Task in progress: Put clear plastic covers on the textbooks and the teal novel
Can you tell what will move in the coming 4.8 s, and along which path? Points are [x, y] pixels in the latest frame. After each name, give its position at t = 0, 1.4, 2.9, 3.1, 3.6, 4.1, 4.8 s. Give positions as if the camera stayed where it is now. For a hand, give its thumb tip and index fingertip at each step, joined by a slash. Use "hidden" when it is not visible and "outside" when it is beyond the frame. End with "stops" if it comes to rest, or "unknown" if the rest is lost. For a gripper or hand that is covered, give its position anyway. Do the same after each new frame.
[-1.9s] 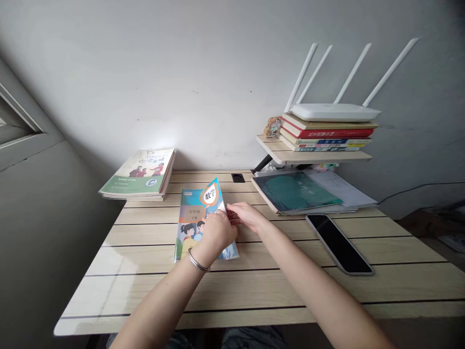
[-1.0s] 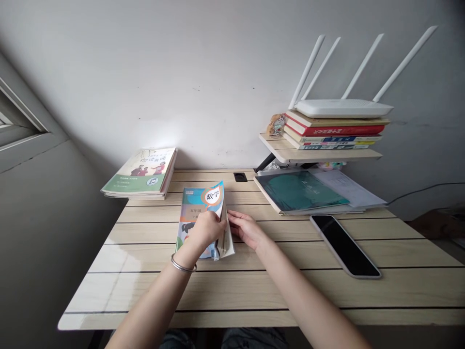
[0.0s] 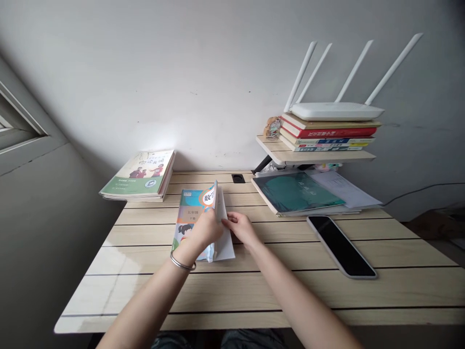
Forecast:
blue math textbook: [203, 223] [204, 229] [212, 213] [213, 210] [210, 203] stops
clear plastic book cover: [205, 223] [218, 230] [217, 233] [217, 228] [215, 223] stops
right hand: [222, 220]/[221, 218] [225, 206]/[229, 201] [249, 210]/[251, 209] [237, 200]/[238, 197] [241, 210]/[236, 211] [254, 262]/[244, 259] [256, 262]/[257, 268]

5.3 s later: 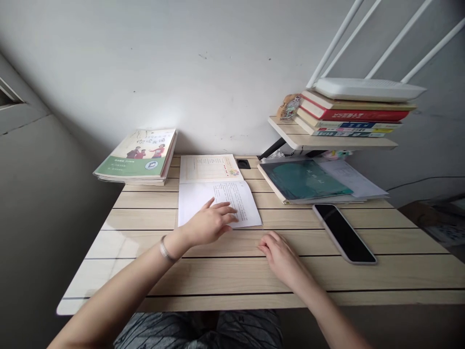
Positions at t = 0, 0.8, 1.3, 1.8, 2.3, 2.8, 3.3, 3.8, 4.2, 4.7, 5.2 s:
blue math textbook: [214, 187] [214, 187] [213, 187] [213, 187] [215, 188] [216, 188] [214, 188] [216, 185] [211, 177] stops
clear plastic book cover: [219, 207] [218, 207] [216, 206] [217, 206] [220, 208] [219, 209] [218, 209] [221, 216] [219, 211] stops
left hand: [229, 227]/[237, 224] [244, 233]/[256, 227] [243, 233]/[255, 225] [240, 230]/[249, 222] [186, 214]/[197, 206] [174, 211]/[184, 207] [180, 200]/[178, 198] [181, 200]/[178, 191] [180, 206]/[181, 203] [206, 220]/[201, 215] [223, 219]/[216, 210]

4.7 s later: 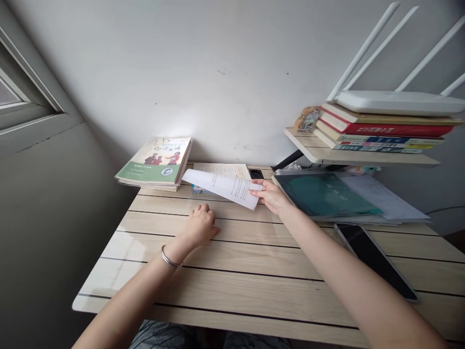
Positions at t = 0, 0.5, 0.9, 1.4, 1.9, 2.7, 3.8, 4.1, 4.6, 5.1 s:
clear plastic book cover: [232, 219] [230, 219] [229, 219] [229, 222] [230, 223] [226, 225] stops
left hand: [217, 229]/[213, 223] [234, 230]/[228, 220] [236, 232]/[226, 214] [233, 221]/[233, 222] [235, 222]/[232, 227] [205, 221]/[209, 224] [190, 220]/[194, 219] stops
right hand: [249, 192]/[252, 183] [248, 191]/[251, 182] [248, 192]/[253, 183] [251, 196]/[254, 188] [253, 198]/[257, 191] [226, 197]/[219, 194] [196, 200]/[191, 205] [192, 204]/[190, 206] [194, 201]/[192, 204] [196, 202]/[191, 204]

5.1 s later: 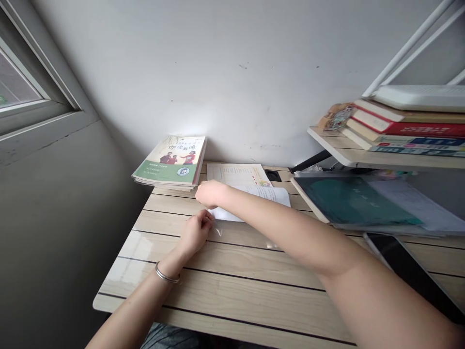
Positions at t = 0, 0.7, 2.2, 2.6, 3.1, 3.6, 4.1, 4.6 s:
left hand: [208, 224]/[211, 221] [208, 225]/[212, 221] [211, 212]/[199, 205] stops

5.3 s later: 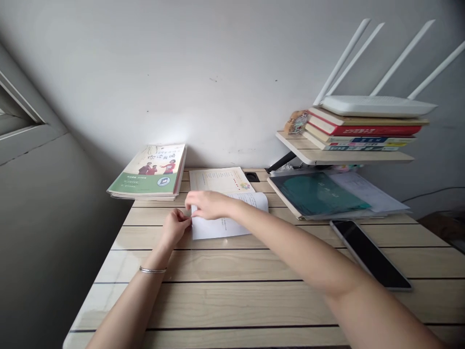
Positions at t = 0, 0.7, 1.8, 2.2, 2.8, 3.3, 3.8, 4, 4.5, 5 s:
clear plastic book cover: [227, 229] [230, 224] [231, 225] [228, 225] [225, 226] [229, 224] [229, 224] [227, 218] [222, 218] [217, 231]
left hand: [193, 220]/[183, 218] [193, 217]/[193, 216] [204, 211]/[198, 218] unknown
right hand: [197, 214]/[194, 213] [261, 206]/[268, 212] [261, 208]/[269, 213] [228, 200]/[224, 202] [195, 216]/[194, 218] [215, 196]/[207, 189] [266, 205]/[265, 210] [261, 206]/[267, 209] [257, 208]/[263, 210] [258, 228]/[268, 230]

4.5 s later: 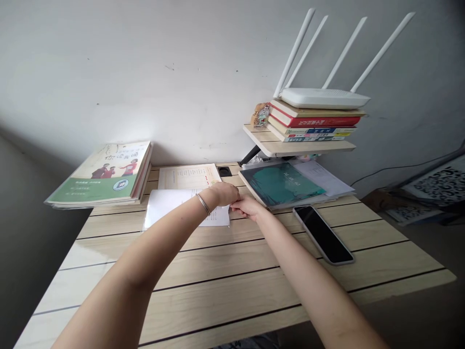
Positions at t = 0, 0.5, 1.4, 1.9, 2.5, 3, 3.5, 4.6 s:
blue math textbook: [189, 194] [189, 204] [191, 225] [214, 261] [232, 235] [221, 238] [219, 225] [220, 222]
clear plastic book cover: [191, 218] [186, 233] [178, 259] [173, 294] [196, 232] [193, 232] [192, 207] [187, 205]
left hand: [230, 203]/[230, 205] [194, 211]/[193, 207] [134, 234]/[129, 239] [150, 227]/[156, 227] [184, 194]/[189, 188] [185, 270]/[181, 262] [182, 227]/[176, 215] [184, 224]/[173, 204]
right hand: [226, 205]/[231, 206] [226, 224]/[235, 225] [209, 193]/[216, 187] [259, 241]/[255, 234] [278, 249]/[278, 248] [210, 274]/[206, 253] [194, 237]/[190, 234] [185, 236]/[179, 226]

